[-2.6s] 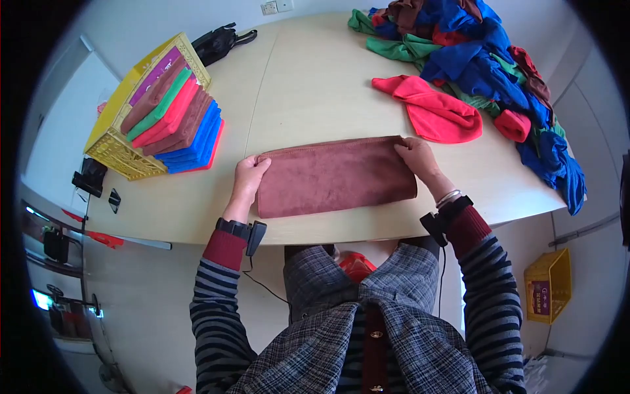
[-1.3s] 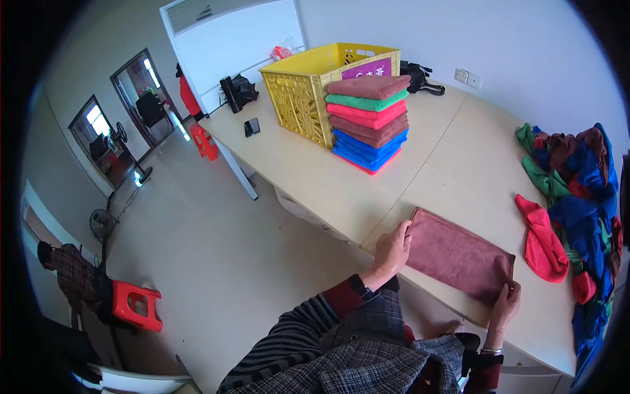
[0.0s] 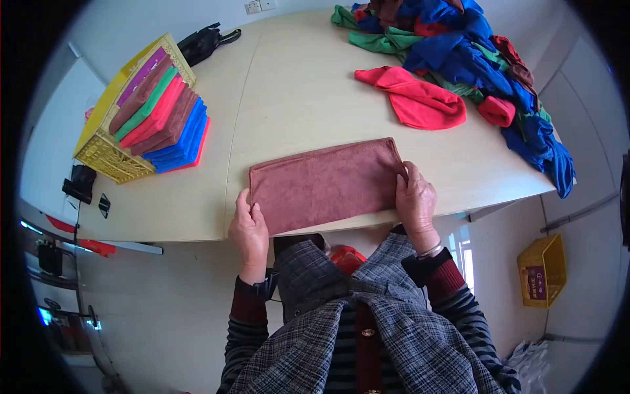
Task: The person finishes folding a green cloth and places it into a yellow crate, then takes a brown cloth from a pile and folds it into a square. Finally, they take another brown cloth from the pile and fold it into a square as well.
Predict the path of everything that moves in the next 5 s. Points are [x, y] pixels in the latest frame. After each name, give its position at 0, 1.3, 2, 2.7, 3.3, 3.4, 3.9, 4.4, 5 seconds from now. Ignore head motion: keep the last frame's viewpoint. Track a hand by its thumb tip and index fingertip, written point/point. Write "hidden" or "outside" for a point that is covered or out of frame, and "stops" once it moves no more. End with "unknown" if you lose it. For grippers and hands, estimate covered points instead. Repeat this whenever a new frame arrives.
left hand: [255, 205]/[246, 189] [261, 204]/[254, 190] [316, 197]/[308, 169] [345, 198]/[340, 171] [283, 193]/[272, 170] [282, 192]/[270, 170] [325, 242]/[324, 215] [317, 227]/[310, 199] [295, 226]/[276, 201]
right hand: [401, 176]/[406, 166] [417, 186]/[419, 183] [362, 182]/[370, 154] [348, 183]/[351, 156] [351, 182]/[354, 156] [351, 181]/[354, 156] [352, 182]/[354, 157] [321, 235]/[317, 201] [410, 216]/[413, 188]

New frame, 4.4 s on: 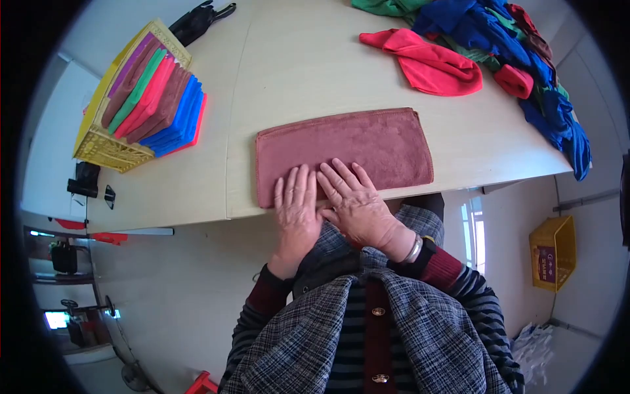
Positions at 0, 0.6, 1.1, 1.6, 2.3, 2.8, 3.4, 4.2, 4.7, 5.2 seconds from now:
left hand: [321, 202]/[313, 172] [297, 202]/[276, 176] [372, 167]/[361, 133] [276, 166]/[257, 144] [317, 153]/[303, 127] [322, 153]/[305, 126] [412, 156]/[410, 125] [259, 162]/[240, 147] [275, 166]/[258, 170] [273, 155]/[267, 144]
right hand: [326, 211]/[320, 174] [424, 190]/[427, 159] [383, 145]/[387, 120] [383, 144]/[386, 119] [378, 140]/[388, 112] [428, 139]/[435, 119] [405, 116]/[404, 99] [382, 140]/[388, 114] [354, 166]/[358, 132] [344, 147]/[352, 116]

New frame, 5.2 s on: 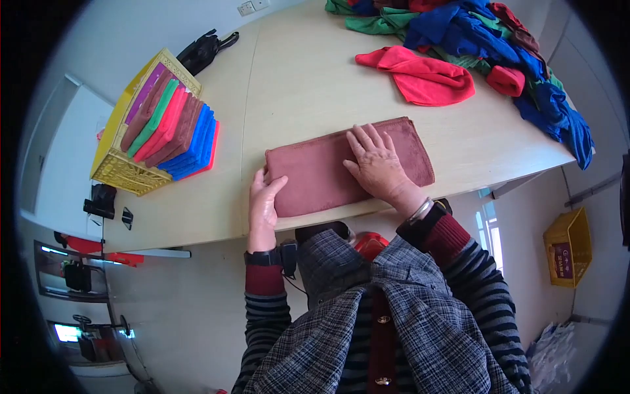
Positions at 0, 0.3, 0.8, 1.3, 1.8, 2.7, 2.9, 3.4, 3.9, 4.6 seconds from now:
brown cloth: [348, 166] [347, 167] [357, 162] [385, 150] [391, 154] [394, 155] [394, 155] [387, 158] [376, 168] [378, 169]
left hand: [283, 174]/[278, 165] [277, 179]/[279, 169] [299, 133]/[303, 125] [399, 130]/[394, 131] [416, 140]/[405, 144] [373, 163]/[363, 130] [378, 178]/[367, 144] [356, 143]/[347, 118] [331, 181]/[325, 176] [330, 186]/[323, 176]
right hand: [347, 163]/[352, 134] [339, 163]/[345, 136] [346, 168]/[348, 140] [368, 227]/[369, 204] [373, 229]/[372, 211] [371, 204]/[367, 171] [376, 153]/[383, 127] unknown

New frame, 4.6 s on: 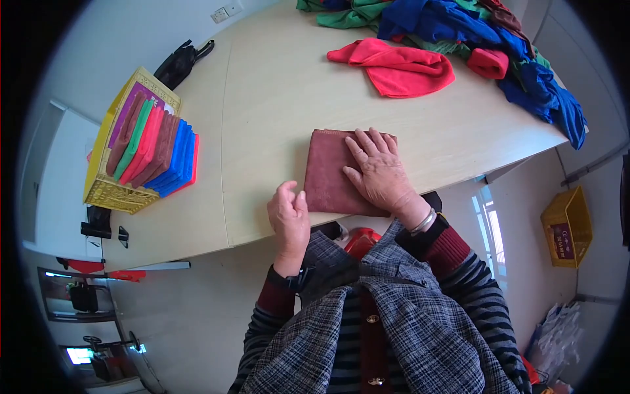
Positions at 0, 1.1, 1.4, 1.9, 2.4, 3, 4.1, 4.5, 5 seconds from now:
brown cloth: [350, 172] [350, 172] [350, 172] [323, 178] stops
left hand: [304, 193]/[295, 184] [346, 163]/[342, 137] [344, 163]/[336, 137] [305, 180]/[289, 157] [314, 175]/[298, 150] [317, 172]/[298, 148] [321, 177]/[299, 152] [320, 192]/[298, 165] [307, 195]/[289, 170]

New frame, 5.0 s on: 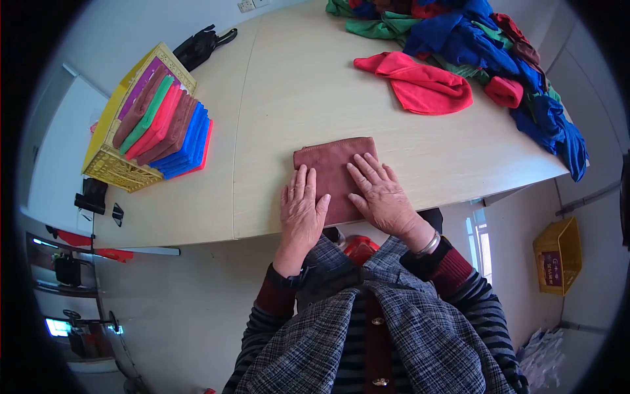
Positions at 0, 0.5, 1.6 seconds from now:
left hand: [327, 196]/[311, 169] [340, 204]/[331, 175] [342, 216]/[326, 182]
right hand: [353, 196]/[353, 164] [348, 196]/[343, 168] [330, 177]/[330, 148]

